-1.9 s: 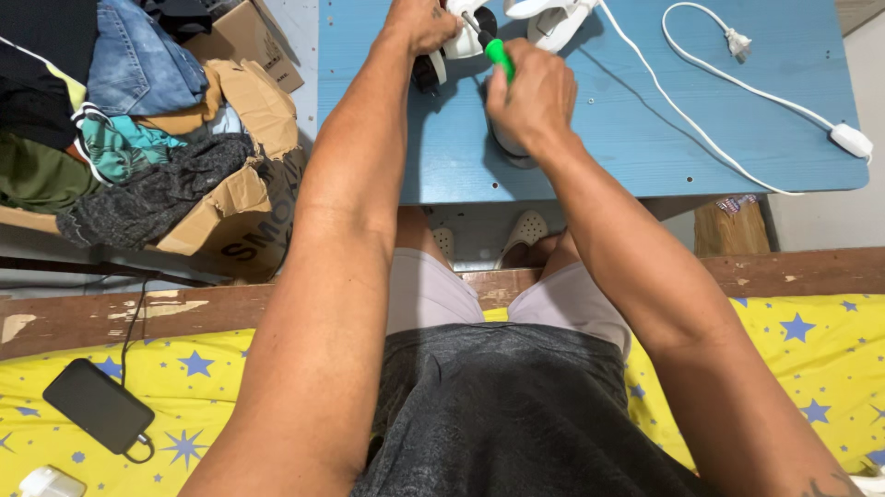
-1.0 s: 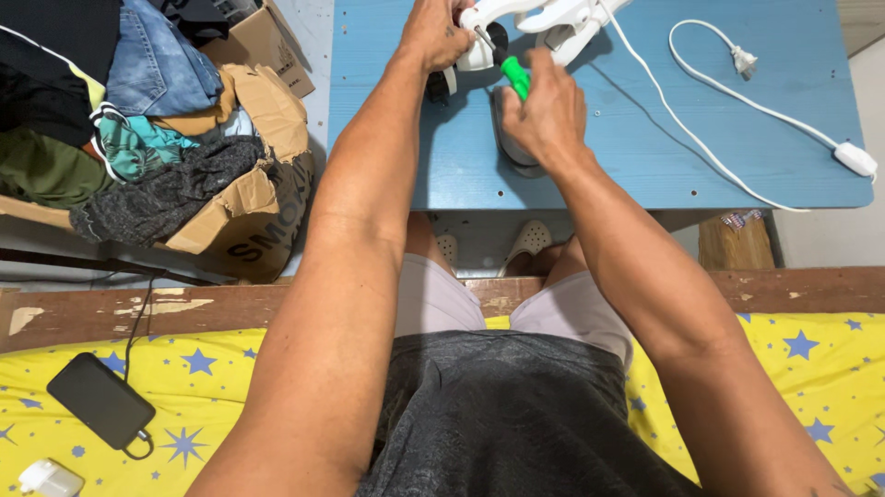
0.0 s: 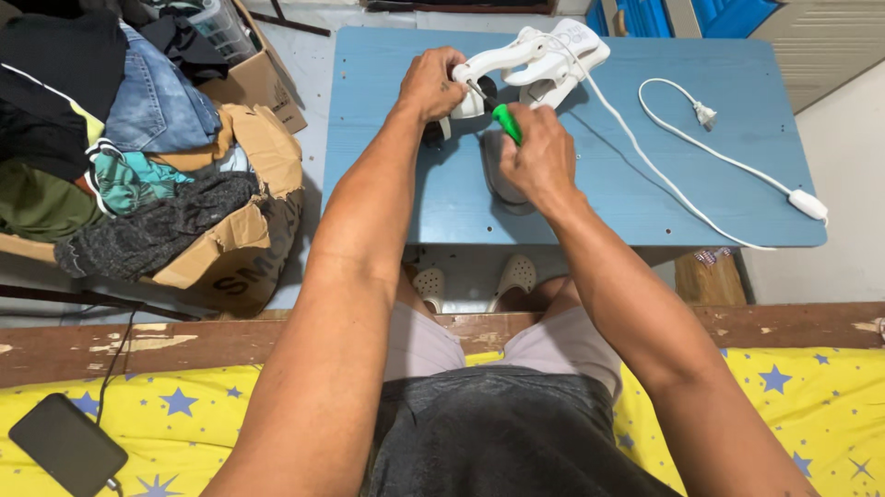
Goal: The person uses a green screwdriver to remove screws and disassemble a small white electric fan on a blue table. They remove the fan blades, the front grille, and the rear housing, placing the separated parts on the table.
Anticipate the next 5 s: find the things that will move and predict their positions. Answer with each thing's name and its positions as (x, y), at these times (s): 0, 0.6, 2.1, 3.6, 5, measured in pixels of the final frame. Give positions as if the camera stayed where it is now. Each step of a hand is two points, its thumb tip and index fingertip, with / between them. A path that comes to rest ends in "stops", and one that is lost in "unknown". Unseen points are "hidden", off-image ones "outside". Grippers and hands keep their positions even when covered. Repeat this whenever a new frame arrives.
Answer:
left hand: (463, 88)/(464, 71) (459, 90)/(459, 71) (464, 86)/(462, 54) (465, 86)/(461, 51) (479, 83)/(469, 46)
right hand: (510, 140)/(513, 110) (503, 145)/(502, 114) (512, 136)/(501, 129) (501, 130)/(501, 117) (517, 122)/(516, 126)

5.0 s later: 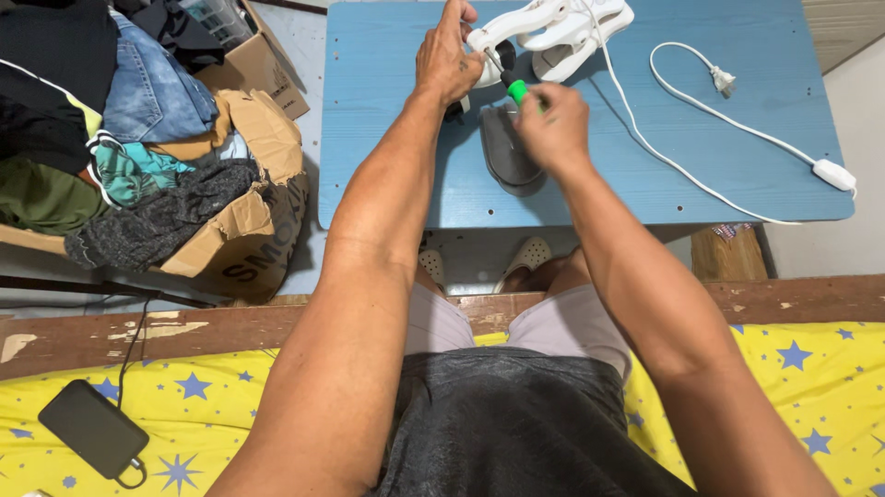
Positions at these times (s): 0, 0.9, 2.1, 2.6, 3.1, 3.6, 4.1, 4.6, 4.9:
green-handled screwdriver: (517, 90) (513, 96) (536, 83) (533, 83) (538, 42) (553, 43) (546, 43) (540, 61) (544, 46)
black and white fan motor: (473, 80) (470, 78) (477, 86) (476, 61) (451, 53) (451, 56) (455, 54) stops
white fan clamp base: (577, 33) (575, 37) (583, 38) (596, 48) (599, 45) (599, 53) (604, 53) (610, 52) (613, 48)
curved white plastic arm piece: (513, 22) (510, 22) (521, 30) (528, 44) (508, 52) (501, 71) (504, 68) (516, 71) (517, 68)
curved white plastic arm piece: hidden hidden hidden (525, 32) (508, 43) (501, 61) (504, 59) (514, 59) (515, 56)
left hand: (479, 57)/(467, 17) (477, 57)/(464, 17) (478, 59)/(483, 40) (479, 61)/(487, 31) (471, 69)/(483, 43) (478, 87)/(488, 55) (494, 72)/(489, 47) (493, 63)/(482, 41) (489, 65)/(484, 35)
right hand: (520, 95)/(519, 100) (524, 100)/(512, 109) (521, 100)/(530, 110) (519, 105)/(527, 111) (515, 58)/(540, 65) (517, 49)/(530, 66) (521, 50)/(534, 70) (547, 74)/(553, 62) (551, 61)/(561, 47)

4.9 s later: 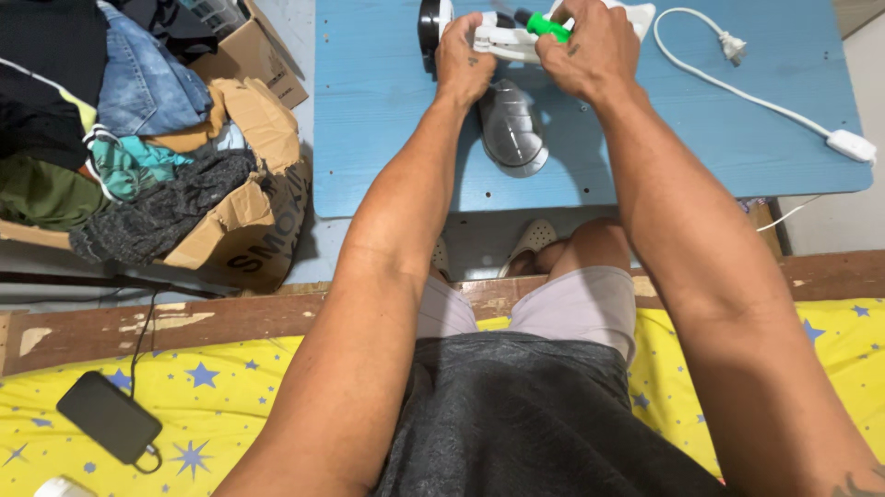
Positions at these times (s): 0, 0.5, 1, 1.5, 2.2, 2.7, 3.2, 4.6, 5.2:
green-handled screwdriver: (539, 25) (532, 58) (552, 56) (579, 63) (598, 63) (588, 73) (594, 68) (609, 74) (635, 77)
black and white fan motor: (448, 33) (447, 32) (456, 44) (488, 39) (485, 48) (483, 46) (489, 51) (487, 50) (507, 52)
white fan clamp base: (613, 23) (596, 39) (610, 37) (626, 30) (630, 32) (626, 40) (626, 37) (614, 45) (610, 46)
curved white plastic arm piece: (513, 50) (506, 57) (529, 64) (574, 54) (586, 64) (578, 74) (581, 76) (580, 83) (605, 100)
curved white plastic arm piece: (510, 37) (502, 46) (525, 51) (562, 47) hidden hidden (574, 63) (579, 70) (603, 74)
left hand: (485, 48)/(478, 17) (482, 57)/(479, 34) (491, 74)/(505, 47) (528, 79)/(540, 46) (530, 86)/(533, 63) (520, 74)/(534, 64) (529, 67)/(542, 64) (542, 71)/(554, 65) (559, 100)/(566, 91)
right hand: (548, 41)/(557, 25) (527, 78)/(547, 77) (543, 77)/(560, 70) (565, 82)/(580, 81) (579, 80)/(590, 78) (573, 93)/(588, 93) (564, 76)/(582, 80) (579, 84)/(592, 86) (604, 103)/(622, 96)

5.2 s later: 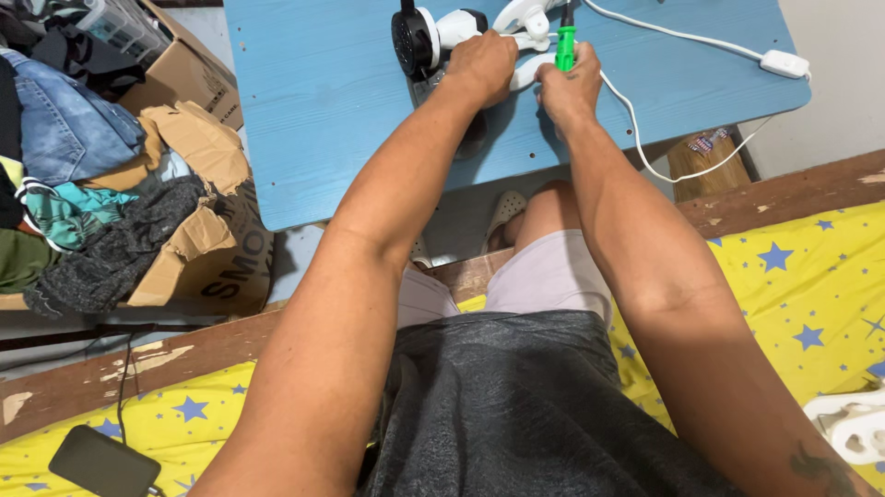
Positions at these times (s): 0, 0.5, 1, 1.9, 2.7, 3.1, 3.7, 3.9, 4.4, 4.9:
green-handled screwdriver: (566, 40) (539, 36) (534, 36) (540, 36) (532, 30) (524, 31) (481, 76) (481, 69) (543, 40) (593, 38)
curved white plastic arm piece: (532, 43) (504, 52) (507, 52) (507, 43) (522, 48) (523, 50) (517, 55) stops
left hand: (497, 77)/(502, 66) (460, 53)/(465, 35) (470, 66)/(482, 46) (470, 49)/(488, 33) (459, 43)/(468, 18) (454, 47)/(467, 10) unknown
right hand: (541, 72)/(557, 62) (508, 61)/(529, 52) (498, 51)/(517, 51) (496, 41)/(512, 32) (498, 47)/(515, 45) (496, 44)/(512, 49) (465, 124)/(489, 99) (459, 115)/(487, 92) (527, 58)/(547, 58) (591, 64)/(604, 50)

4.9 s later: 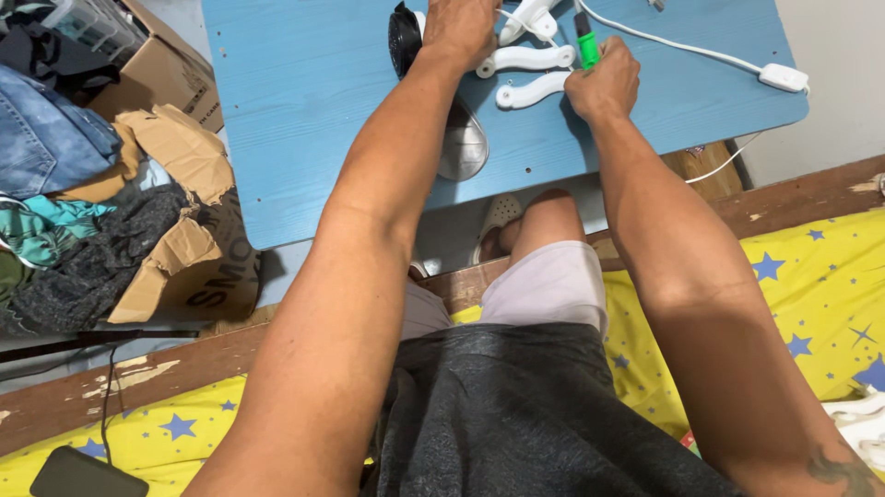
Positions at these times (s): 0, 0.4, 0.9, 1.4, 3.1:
green-handled screwdriver: (588, 46) (582, 57) (599, 19) hidden hidden
black and white fan motor: (426, 36) (424, 39) (413, 37) (413, 47) (411, 51)
white power cord with switch and plug: (783, 77) (781, 74) (778, 74) (769, 91) (565, 117)
left hand: (485, 24)/(493, 10) (483, 22)/(487, 13) (482, 10)/(475, 10) (498, 31)/(482, 28) (498, 5)/(502, 23)
right hand: (585, 71)/(598, 59) (586, 83)/(600, 64) (596, 43)/(615, 28) (519, 6)/(532, 16) unknown

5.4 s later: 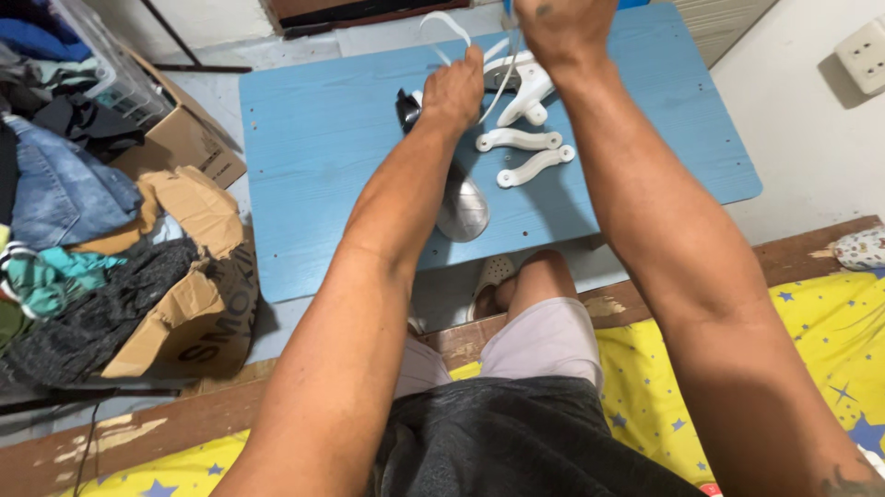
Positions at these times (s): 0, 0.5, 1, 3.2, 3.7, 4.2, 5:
green-handled screwdriver: hidden hidden hidden (450, 87) (541, 99) (561, 101) (655, 114)
black and white fan motor: (423, 110) (365, 61) (337, 132) (314, 118) stops
curved white plastic arm piece: (535, 166) (535, 166) (535, 166) (535, 166) (535, 166) (535, 166) (635, 104)
curved white plastic arm piece: (519, 138) (519, 138) (519, 138) (519, 138) (505, 118) (517, 112) (627, 99)
white power cord with switch and plug: (491, 69) (433, 51) (408, 77) (381, 118) stops
left hand: (467, 84)/(467, 65) (401, 49)/(400, 39) (329, 81)/(322, 69) (417, 96)/(396, 67) (472, 127)/(473, 108) (475, 123)/(478, 112) (585, 105)/(585, 109)

